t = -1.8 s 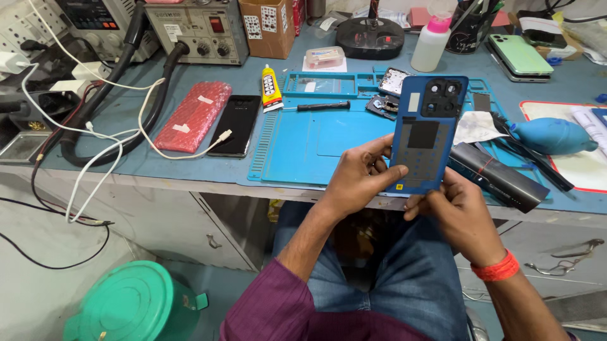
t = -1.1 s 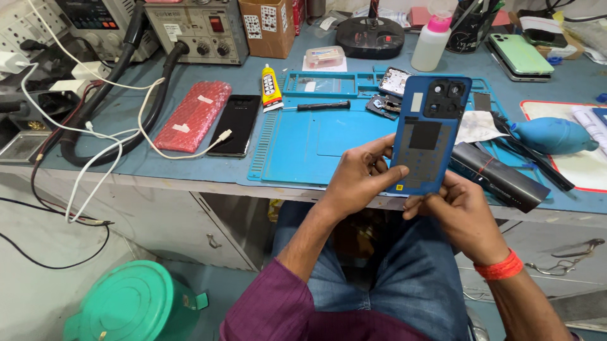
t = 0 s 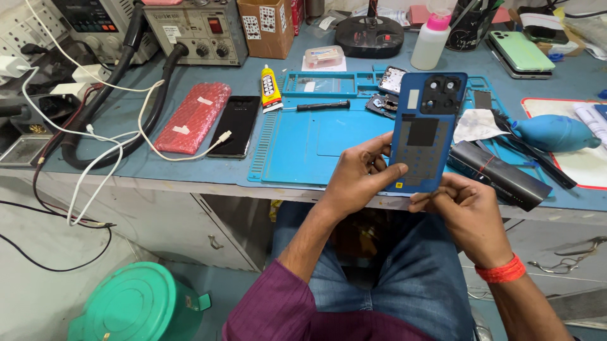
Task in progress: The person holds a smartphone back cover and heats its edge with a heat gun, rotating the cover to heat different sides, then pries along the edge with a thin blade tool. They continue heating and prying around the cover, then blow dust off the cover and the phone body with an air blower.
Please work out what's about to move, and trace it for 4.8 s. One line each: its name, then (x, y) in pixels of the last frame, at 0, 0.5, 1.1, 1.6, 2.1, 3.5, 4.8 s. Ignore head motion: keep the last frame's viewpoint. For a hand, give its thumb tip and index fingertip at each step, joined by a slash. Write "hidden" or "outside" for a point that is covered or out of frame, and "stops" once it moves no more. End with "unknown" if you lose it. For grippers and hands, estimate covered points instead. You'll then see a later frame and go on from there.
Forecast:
blue smartphone back cover: (425, 134) (424, 134) (423, 136) (416, 129) (425, 133) (426, 133) (413, 137)
left hand: (404, 170)/(403, 128) (404, 169)/(404, 127) (404, 170)/(406, 129) (402, 164)/(400, 123) (403, 169)/(402, 128) (404, 170)/(404, 128) (391, 148)/(400, 133)
right hand: (434, 193)/(418, 180) (429, 192)/(421, 180) (440, 173)/(419, 180) (433, 190)/(419, 176) (428, 194)/(417, 192) (437, 186)/(421, 189) (438, 184)/(427, 181)

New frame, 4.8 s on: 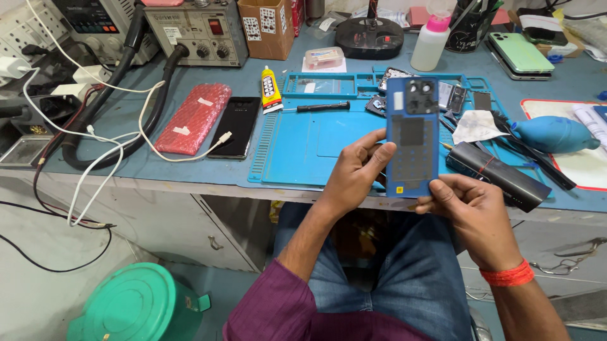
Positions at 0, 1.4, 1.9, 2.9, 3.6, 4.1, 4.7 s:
blue smartphone back cover: (413, 138) (412, 153) (394, 197) (386, 192) stops
black handheld electric tool with thin metal tip: (499, 175) (499, 175) (499, 175) (507, 292) (501, 287) stops
left hand: (391, 150)/(400, 134) (415, 175)/(410, 157) (414, 191)/(425, 147) (408, 181)/(415, 151) stops
right hand: (438, 185)/(427, 182) (458, 199)/(452, 189) (457, 177)/(457, 164) (483, 262)/(475, 251) (475, 276)/(487, 256) (470, 278)/(483, 257) (468, 279)/(479, 258)

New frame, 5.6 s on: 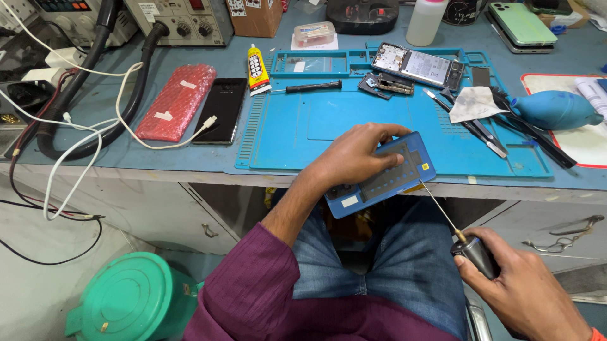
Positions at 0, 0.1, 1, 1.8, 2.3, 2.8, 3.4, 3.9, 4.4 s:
black handheld electric tool with thin metal tip: (487, 267) (487, 267) (495, 267) (474, 276) (482, 266) (477, 268) stops
right hand: (459, 262)/(469, 238) (458, 262)/(468, 237) (467, 263)/(478, 241) (446, 272)/(455, 242) (451, 258)/(467, 231) (446, 259)/(463, 234) (441, 262)/(457, 235) (451, 262)/(466, 235) (444, 263)/(460, 237)

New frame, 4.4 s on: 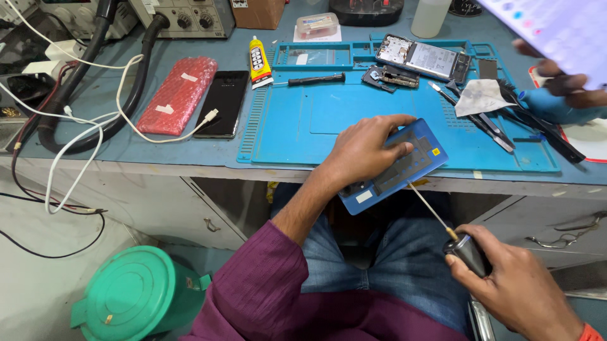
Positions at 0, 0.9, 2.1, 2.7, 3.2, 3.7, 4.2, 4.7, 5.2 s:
blue smartphone back cover: (394, 167) (394, 167) (394, 167) (391, 169) (403, 130) (407, 160) (399, 145) (408, 151) (409, 147)
black handheld electric tool with thin metal tip: (479, 266) (486, 266) (504, 257) (492, 262) (501, 260) (480, 277) (493, 271) (503, 269) (535, 242)
left hand: (412, 149)/(414, 121) (412, 151)/(413, 121) (413, 151)/(417, 120) (409, 151)/(409, 125) (389, 131)/(382, 74) (375, 156)/(358, 93) (371, 157)/(375, 122) (375, 158)/(380, 123) (375, 153)/(382, 115)
right hand: (447, 258)/(463, 232) (454, 260)/(472, 230) (474, 249)/(490, 221) (464, 258)/(479, 225) (471, 252)/(483, 218) (454, 271)/(460, 243) (465, 264)/(478, 239) (477, 265)/(489, 240) (495, 241)/(503, 212)

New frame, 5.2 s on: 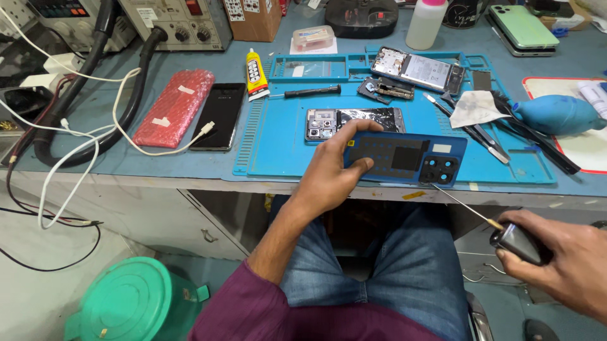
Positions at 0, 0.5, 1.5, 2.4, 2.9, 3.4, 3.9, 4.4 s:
black handheld electric tool with thin metal tip: (534, 252) (541, 234) (521, 247) (530, 240) (520, 240) (518, 241) (513, 241) (528, 246)
right hand: (494, 251)/(501, 221) (504, 242)/(503, 208) (485, 249)/(489, 217) (500, 245)/(500, 213) (489, 249)/(491, 213) (484, 246)/(486, 213) (480, 247)/(481, 214) (493, 248)/(495, 216)

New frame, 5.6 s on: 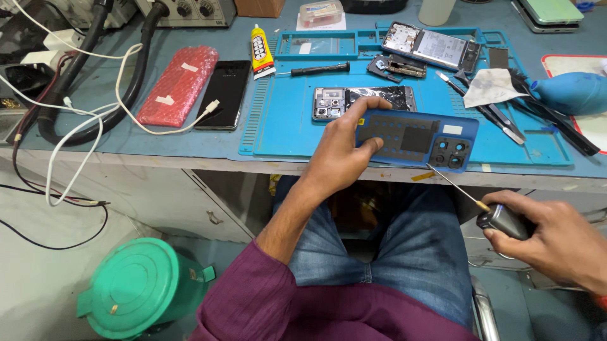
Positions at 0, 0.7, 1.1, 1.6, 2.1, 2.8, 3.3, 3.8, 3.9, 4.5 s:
black handheld electric tool with thin metal tip: (519, 229) (481, 252) (482, 252) (478, 247) (520, 248) (536, 224) (527, 225) (520, 230) (516, 233) (506, 244)
right hand: (485, 234)/(488, 205) (453, 240)/(462, 217) (453, 239)/(462, 217) (449, 239)/(459, 215) (486, 244)/(497, 216) (499, 232)/(500, 202) (497, 235)/(496, 207) (487, 234)/(484, 209) (485, 235)/(483, 209) (472, 237)/(475, 209)

